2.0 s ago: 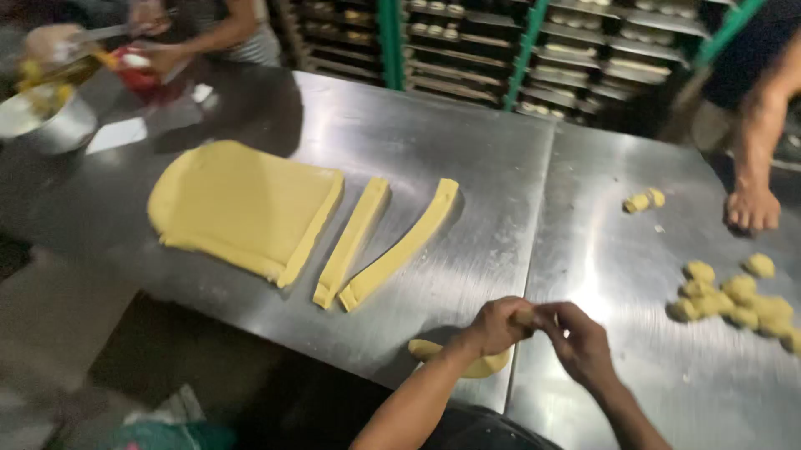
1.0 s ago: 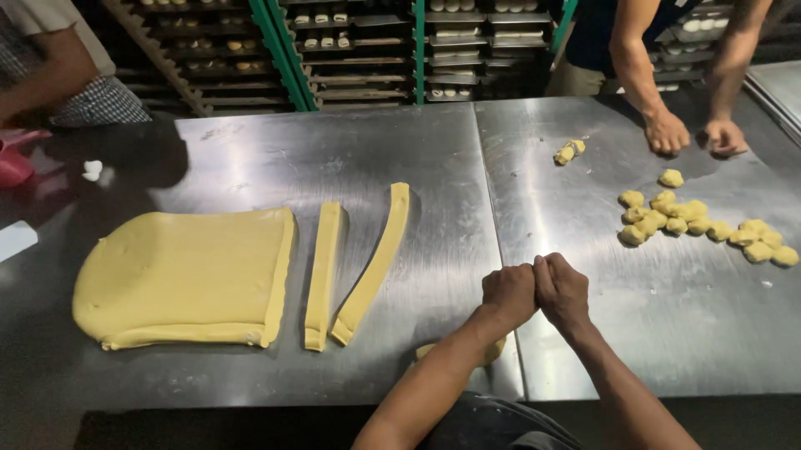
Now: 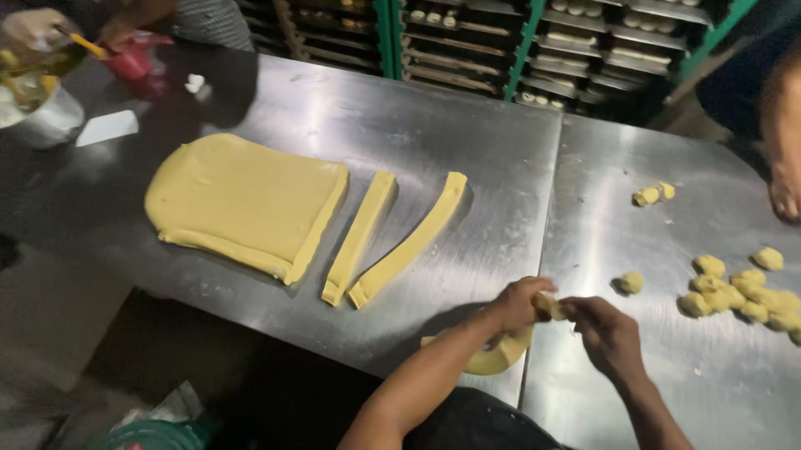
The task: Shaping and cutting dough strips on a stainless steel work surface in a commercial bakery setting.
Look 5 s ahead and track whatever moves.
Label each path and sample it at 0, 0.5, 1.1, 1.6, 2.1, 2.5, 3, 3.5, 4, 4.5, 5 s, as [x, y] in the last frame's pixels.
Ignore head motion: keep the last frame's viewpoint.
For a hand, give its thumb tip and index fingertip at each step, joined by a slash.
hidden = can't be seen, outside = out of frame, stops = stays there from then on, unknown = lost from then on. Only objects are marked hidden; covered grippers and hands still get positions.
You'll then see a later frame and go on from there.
rolled yellow dough rope: [508, 350] [490, 355] [457, 340] [495, 355] [461, 341] [459, 350] [441, 347] [526, 316] [465, 340] [484, 313] [552, 290]
small yellow dough piece: hidden hidden hidden hidden hidden hidden [603, 291] [709, 179] stops
left hand: [550, 318]/[554, 287] [561, 322]/[543, 319] [567, 311]/[561, 308] [558, 316]/[568, 272] [580, 324]/[573, 319] [564, 314]/[557, 312] [521, 317]/[538, 271] [559, 311]/[546, 303] [569, 318]/[562, 314] [522, 260]/[518, 258] [571, 296]/[554, 293]
right hand: [574, 312]/[568, 303] [574, 301]/[575, 289] [580, 285]/[577, 306] [551, 320]/[548, 305] [583, 289]/[579, 295] [575, 292]/[570, 307] [581, 311]/[606, 285] [565, 311]/[571, 284] [574, 291]/[566, 286] [577, 320]/[574, 318] [594, 276]/[595, 266]

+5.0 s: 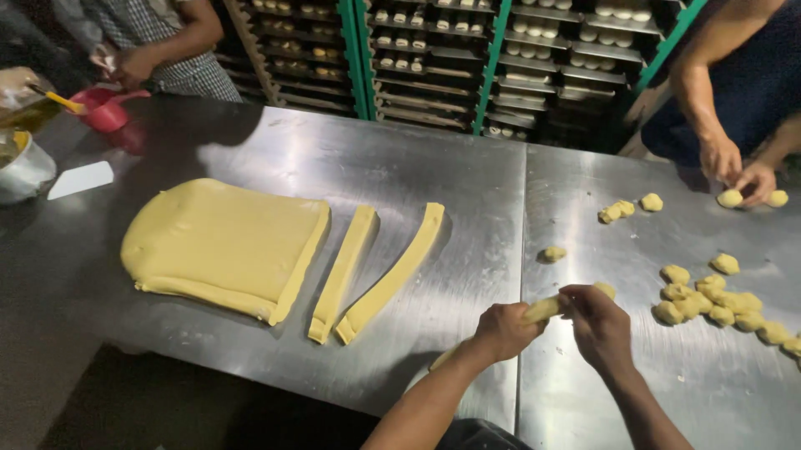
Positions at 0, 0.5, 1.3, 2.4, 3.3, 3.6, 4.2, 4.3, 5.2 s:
rolled yellow dough rope: [526, 318] [492, 327] [542, 304] [477, 347] [496, 360] [516, 369] stops
white eggshell: hidden hidden hidden [394, 267] [394, 267] [394, 267] [376, 288] [374, 288] outside
curved cut dough strip: [400, 274] [400, 274] [400, 274] [400, 274] [400, 274] [389, 288] [414, 283] stops
small yellow dough piece: hidden hidden hidden [554, 359] [636, 344] stops
left hand: [545, 323]/[529, 321] [555, 315]/[548, 315] [552, 314]/[535, 314] [533, 332]/[531, 334] [456, 391]/[453, 362] [374, 404]/[365, 386] [311, 382]/[311, 371] [316, 373]/[319, 361] outside
right hand: [563, 301]/[563, 291] [567, 290]/[562, 303] [561, 293]/[557, 286] [555, 340]/[550, 359] [500, 334]/[508, 309] [399, 295]/[402, 263] [368, 292]/[377, 269] [371, 301]/[379, 279] outside

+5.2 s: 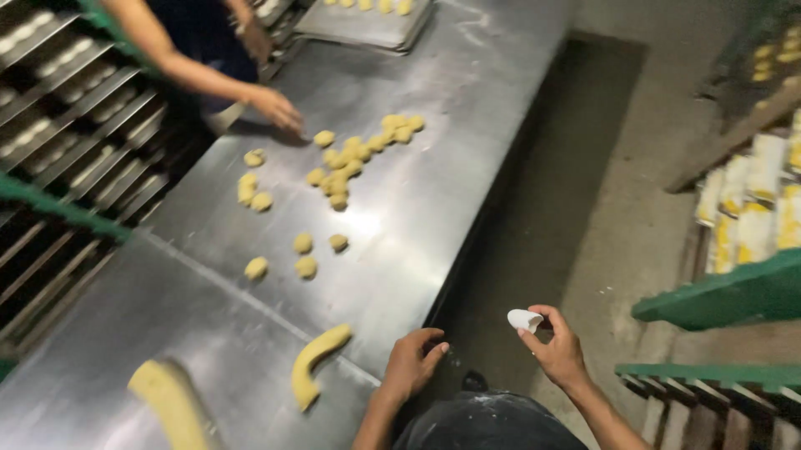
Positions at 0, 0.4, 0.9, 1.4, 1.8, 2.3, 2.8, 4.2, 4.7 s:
white eggshell: [524, 320] [597, 287] [656, 236] [721, 136] [717, 128] [692, 106] outside outside hidden
left hand: [444, 346]/[439, 332] [530, 273]/[526, 264] [577, 233]/[571, 231] [630, 121]/[624, 120] [629, 127]/[620, 125] [613, 106]/[606, 108] [576, 10]/[571, 16] unknown
right hand: [521, 329]/[532, 310] [590, 295]/[604, 279] [648, 241]/[663, 230] [714, 145]/[739, 132] [711, 133]/[732, 126] [687, 112]/[703, 105] [669, 1]/outside outside [787, 16]/outside

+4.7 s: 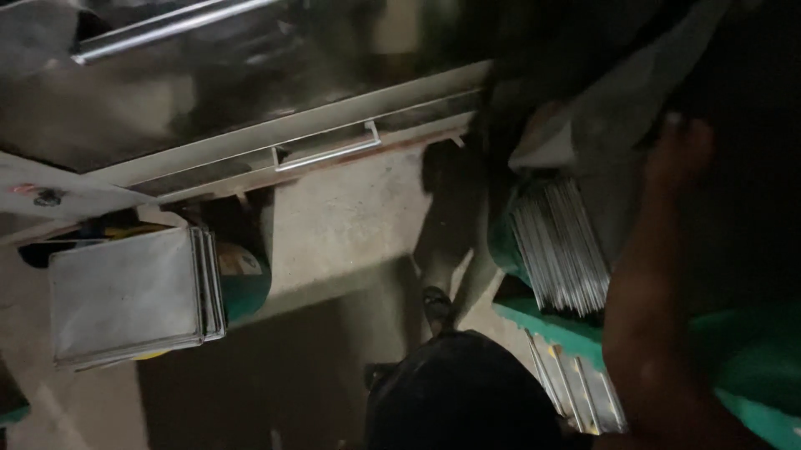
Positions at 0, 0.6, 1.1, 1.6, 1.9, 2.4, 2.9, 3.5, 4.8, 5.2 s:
right hand: [671, 117]/[700, 115] [532, 232]/[542, 220] [502, 260]/[514, 222] [394, 385]/[386, 374] outside outside outside outside outside outside

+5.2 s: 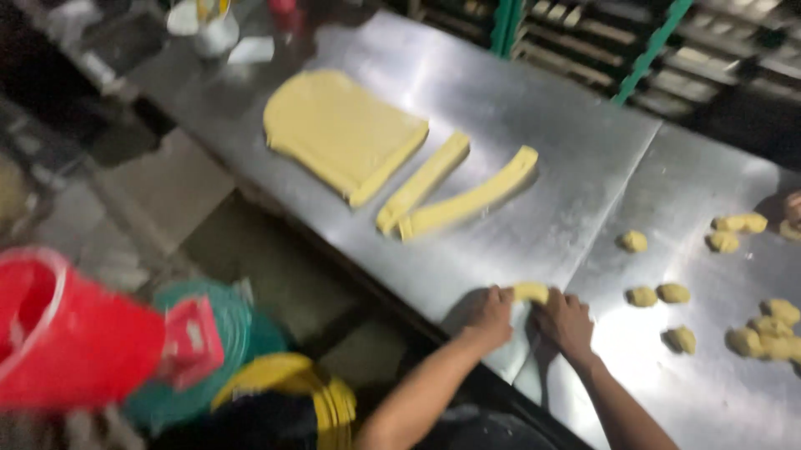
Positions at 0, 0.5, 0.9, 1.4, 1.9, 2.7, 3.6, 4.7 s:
rolled yellow dough rope: [531, 292] [535, 333] [538, 360] [546, 330] [531, 317] [529, 297] hidden [519, 269]
left hand: [508, 326]/[507, 289] [506, 310]/[511, 308] [512, 367]/[524, 341] [525, 345]/[535, 290] [534, 327]/[525, 280] [522, 292]/[530, 287] [560, 294]/[554, 291] [520, 252]/[530, 243]
right hand: [533, 310]/[549, 287] [549, 345]/[546, 323] [518, 355]/[530, 331] [534, 319]/[556, 288] [544, 326]/[567, 305] [522, 274]/[530, 260] [573, 263]/[567, 268] [525, 244]/[535, 236]

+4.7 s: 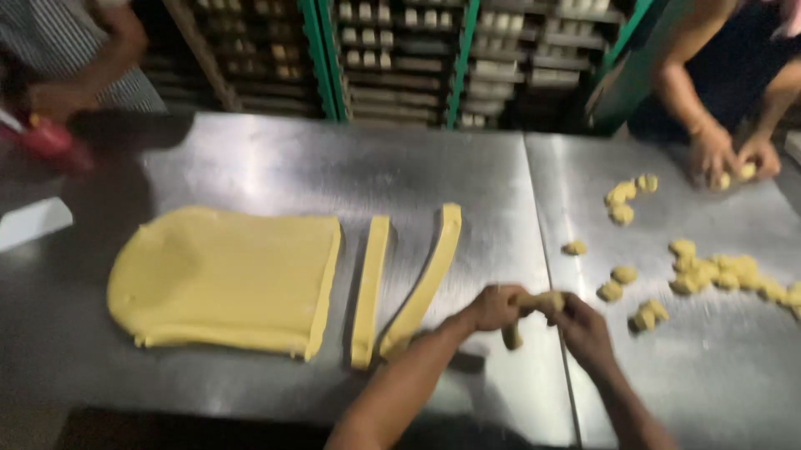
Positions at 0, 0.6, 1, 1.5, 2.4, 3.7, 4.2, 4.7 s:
rolled yellow dough rope: [516, 319] [516, 319] [517, 320] [545, 283] [500, 302] hidden [481, 289] [439, 344]
left hand: [533, 320]/[533, 304] [577, 318]/[570, 315] [577, 313]/[567, 311] [536, 292]/[548, 261] [559, 293]/[553, 293] [563, 313]/[559, 316] [484, 305]/[482, 302] [461, 348]/[443, 351]
right hand: [542, 315]/[542, 300] [580, 288]/[574, 285] [587, 285]/[584, 293] [562, 292]/[568, 265] [570, 263]/[564, 275] [575, 285]/[570, 302] [613, 315]/[618, 303] [616, 290]/[634, 284]

